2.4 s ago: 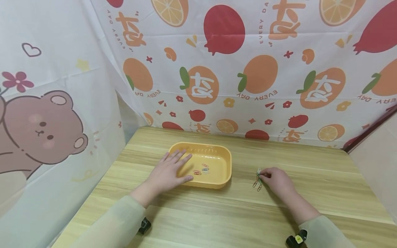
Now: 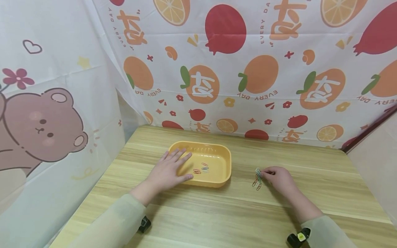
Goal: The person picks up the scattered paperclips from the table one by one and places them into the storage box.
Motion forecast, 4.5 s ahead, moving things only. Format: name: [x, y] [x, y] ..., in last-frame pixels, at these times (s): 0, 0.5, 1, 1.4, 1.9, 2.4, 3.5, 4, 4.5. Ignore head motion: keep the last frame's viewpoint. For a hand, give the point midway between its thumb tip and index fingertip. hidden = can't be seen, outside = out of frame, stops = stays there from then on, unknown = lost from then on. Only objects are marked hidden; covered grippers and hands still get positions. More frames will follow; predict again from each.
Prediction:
green paperclip: [261, 172] [257, 169] [251, 164] [244, 160] [230, 156] [218, 155] [202, 162] [199, 167] [197, 168]
right hand: [251, 174] [248, 171] [242, 166] [234, 161] [220, 157] [208, 157] [192, 165] [190, 169] [189, 169]

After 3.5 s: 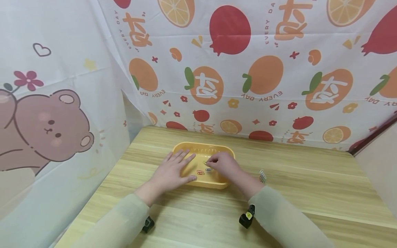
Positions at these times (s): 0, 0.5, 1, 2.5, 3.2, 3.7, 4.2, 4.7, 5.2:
green paperclip: [205, 163] [203, 168] stops
right hand: [195, 166] [194, 170] [193, 170] [193, 165] [205, 161] [218, 163] [239, 165] [255, 170] [255, 175]

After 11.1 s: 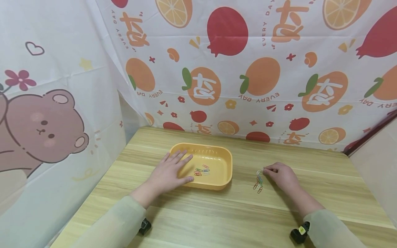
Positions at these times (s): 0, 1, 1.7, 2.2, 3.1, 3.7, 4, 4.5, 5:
yellow paperclip: [262, 169] [250, 160] [233, 154] [217, 152] [202, 161] [201, 166] stops
right hand: [254, 171] [241, 161] [223, 154] [206, 153] [192, 165] [191, 170] [190, 170] [188, 167] [189, 161]

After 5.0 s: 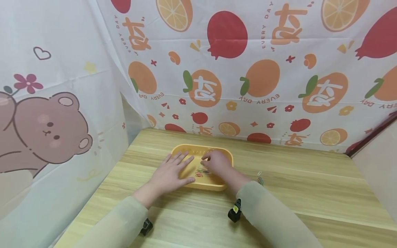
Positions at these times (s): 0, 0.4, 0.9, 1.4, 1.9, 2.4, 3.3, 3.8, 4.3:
right hand: [191, 163] [195, 158] [207, 156] [230, 161] [250, 168] [250, 170] [249, 172] stops

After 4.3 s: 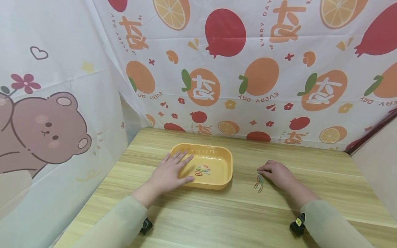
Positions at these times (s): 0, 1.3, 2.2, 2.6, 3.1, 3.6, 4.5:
white paperclip: [259, 172] [255, 164] [238, 158] [224, 159] [213, 161] [206, 169] [207, 172]
right hand: [249, 173] [246, 165] [228, 159] [214, 160] [203, 163] [197, 172] [198, 178]

